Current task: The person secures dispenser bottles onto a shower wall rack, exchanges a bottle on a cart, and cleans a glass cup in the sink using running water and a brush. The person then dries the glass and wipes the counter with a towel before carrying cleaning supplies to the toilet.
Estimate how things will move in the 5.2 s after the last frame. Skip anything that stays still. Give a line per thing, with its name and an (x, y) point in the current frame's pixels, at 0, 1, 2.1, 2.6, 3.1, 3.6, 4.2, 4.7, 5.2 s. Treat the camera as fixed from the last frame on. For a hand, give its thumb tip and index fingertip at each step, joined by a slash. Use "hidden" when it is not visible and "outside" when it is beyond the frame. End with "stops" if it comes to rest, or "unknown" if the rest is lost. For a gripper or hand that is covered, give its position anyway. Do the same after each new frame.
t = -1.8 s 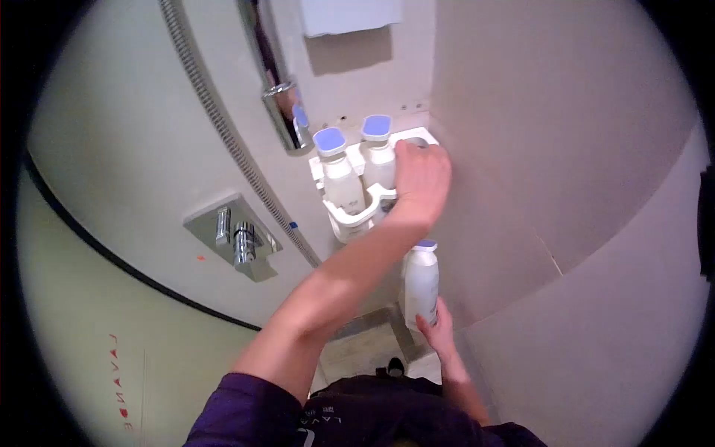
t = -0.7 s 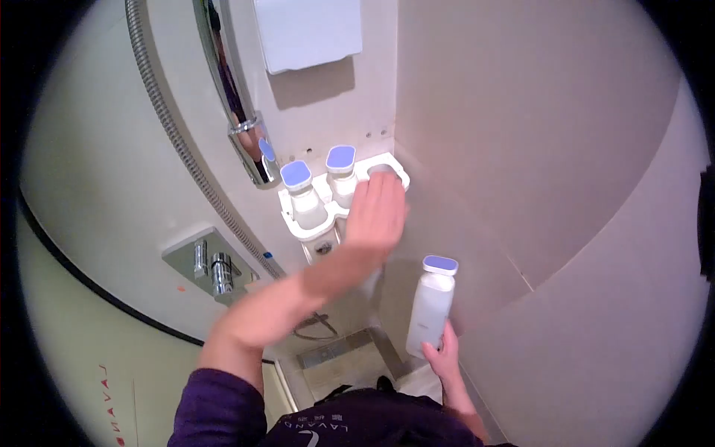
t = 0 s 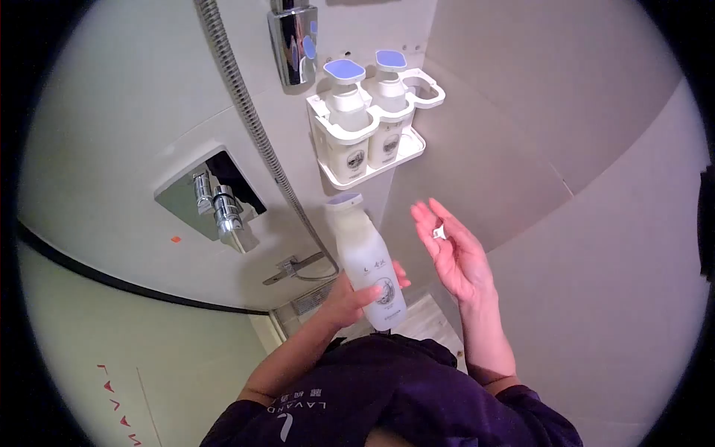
white pump bottle with blue top: (366, 264) (359, 265) (349, 260) (356, 254) (354, 260) (355, 268) (359, 268) (359, 267) (360, 263)
small white plastic key: (439, 232) (424, 54) hidden hidden hidden hidden hidden hidden hidden
left hand: (378, 287)/(394, 255) (377, 293)/(383, 258) (364, 286)/(369, 252) (372, 280)/(377, 248) (371, 287)/(374, 254) (371, 294)/(374, 261) (375, 295)/(379, 262) (375, 292)/(378, 261) (376, 286)/(380, 255)
right hand: (452, 215)/(432, 198) (438, 55)/(431, 51) (421, 53)/(419, 55) (429, 64)/(425, 67) (429, 61)/(422, 56) (418, 64)/(415, 69) (423, 57)/(418, 56) stops

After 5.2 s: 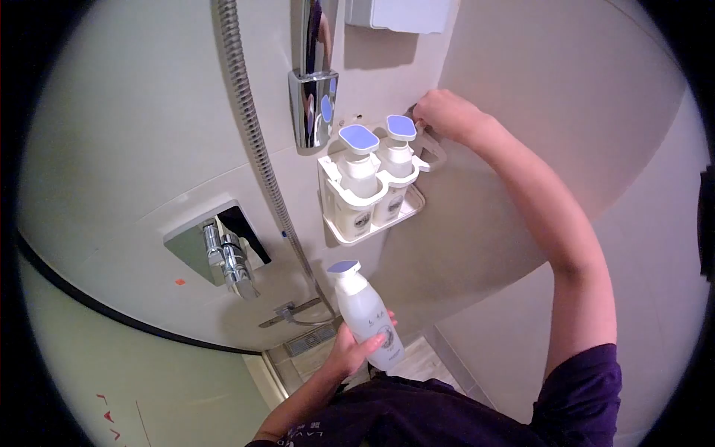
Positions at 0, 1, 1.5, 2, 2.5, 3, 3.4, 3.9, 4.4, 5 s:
white pump bottle with blue top: (365, 316) (362, 309) (343, 277) (340, 291) (336, 289) (330, 297) (330, 288) (376, 236) (403, 331) (417, 291)
white scalloped rack retaining bar: (398, 182) (398, 182) (396, 179) (396, 180) (396, 180) (396, 180) (397, 179) (450, 279) (436, 344) (363, 285)
left hand: (381, 338)/(383, 308) (382, 337)/(382, 307) (373, 311)/(371, 273) (364, 322)/(363, 284) (357, 315)/(354, 283) (353, 325)/(351, 290) (356, 312)/(353, 282) (414, 286)/(394, 247) (410, 355)/(427, 347) (423, 326)/(403, 290)
right hand: (427, 121)/(425, 122) (439, 134)/(438, 131) (433, 175)/(428, 166) (419, 121)/(423, 119) (418, 129)/(421, 128) (422, 123)/(429, 126) (427, 176)/(439, 174) (483, 309)/(491, 310) (438, 350)/(438, 339) (404, 329)/(436, 276)

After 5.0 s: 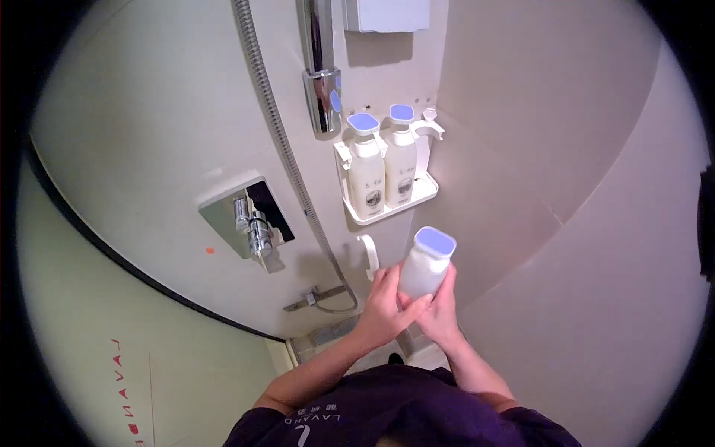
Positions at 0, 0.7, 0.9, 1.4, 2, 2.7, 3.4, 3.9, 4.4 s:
white pump bottle with blue top: (423, 269) (434, 151) (433, 152) (436, 138) (429, 148) stops
white scalloped rack retaining bar: (370, 257) (346, 270) (353, 272) (359, 255) (392, 233) (380, 246) (429, 198) (409, 176) (407, 175)
left hand: (422, 298)/(405, 262) (375, 304)/(377, 288) (373, 305)/(378, 293) (382, 287)/(385, 274) (410, 276)/(413, 267) (402, 287)/(401, 281) (418, 238)/(424, 223) (364, 182)/(365, 190) (357, 172)/(363, 192)
right hand: (403, 299)/(438, 251) (419, 159)/(455, 141) (432, 159)/(465, 133) (399, 144)/(420, 116) (462, 138)/(462, 128) (462, 86)/(467, 94) (474, 184)/(468, 195) (456, 152)/(450, 164) (455, 156)/(450, 167)

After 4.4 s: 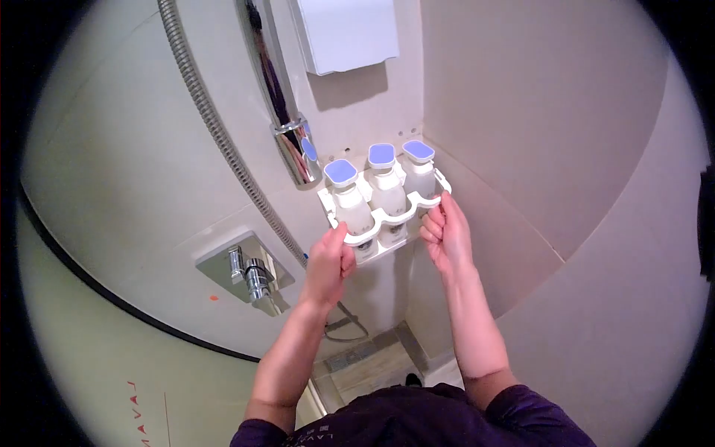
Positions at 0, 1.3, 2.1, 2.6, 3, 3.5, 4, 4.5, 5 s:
white scalloped rack retaining bar: (394, 219) (389, 199) (359, 213) stops
small white plastic key: hidden hidden (388, 292) (338, 277) (334, 203) (330, 193) (327, 185) (324, 178) (323, 180)
left hand: (341, 223)/(349, 242) (350, 230)/(321, 204) (376, 291)/(387, 285) (322, 285)/(318, 276) (312, 265)/(291, 249) (337, 225)/(318, 218) (310, 194)/(311, 186) stops
right hand: (446, 192)/(440, 205) (417, 188)/(435, 165) (374, 275)/(360, 267) (335, 289)/(337, 285) (316, 223)/(313, 215) (309, 184)/(307, 182) (327, 179)/(328, 179) (326, 188)/(328, 184) (320, 187)/(319, 180)

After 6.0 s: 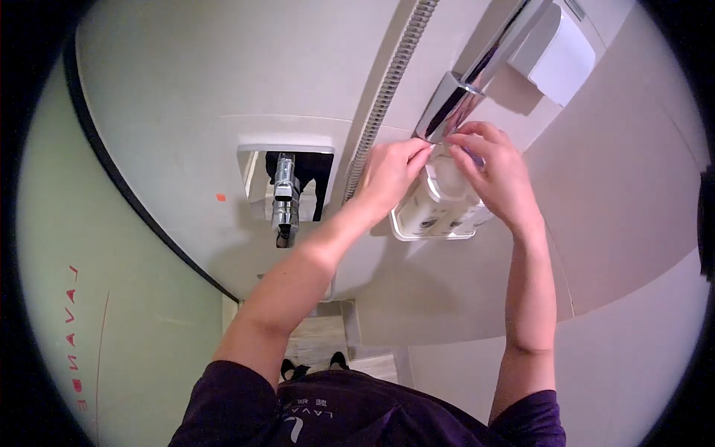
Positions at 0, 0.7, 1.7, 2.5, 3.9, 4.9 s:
small white plastic key: (435, 145) (438, 177) hidden (406, 197) (430, 234) (415, 230)
left hand: (427, 151)/(427, 144) (430, 182)/(428, 173) (416, 173)/(412, 151) (424, 193)/(415, 197) (437, 231)/(437, 228) (426, 235)/(421, 229)
right hand: (460, 149)/(458, 136) (497, 186)/(493, 173) (450, 157)/(450, 157) (538, 177)/(544, 162) (527, 186)/(509, 173) (535, 167)/(530, 142)

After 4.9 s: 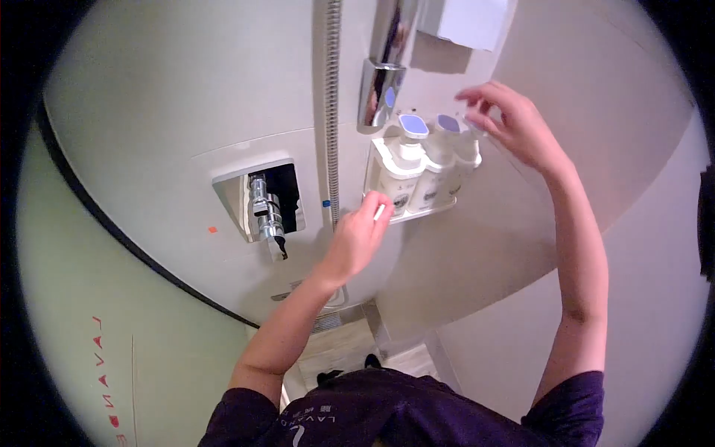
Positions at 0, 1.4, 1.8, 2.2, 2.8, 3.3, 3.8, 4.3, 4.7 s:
small white plastic key: (379, 211) hidden hidden (380, 131) (382, 131) (380, 129) (380, 128) stops
left hand: (389, 213)/(385, 209) (383, 182)/(371, 167) (376, 139)/(372, 130) (379, 135)/(372, 135) (379, 138)/(376, 135) (377, 136)/(376, 135) (373, 136)/(373, 132) (377, 136)/(375, 132) (375, 143)/(377, 134)
right hand: (475, 118)/(463, 96) (391, 130)/(387, 130) (393, 130)/(390, 128) (452, 167)/(451, 141) (430, 141)/(430, 126) (405, 137)/(397, 124) (398, 136)/(390, 124) (398, 136)/(392, 127) (396, 130)/(403, 124)

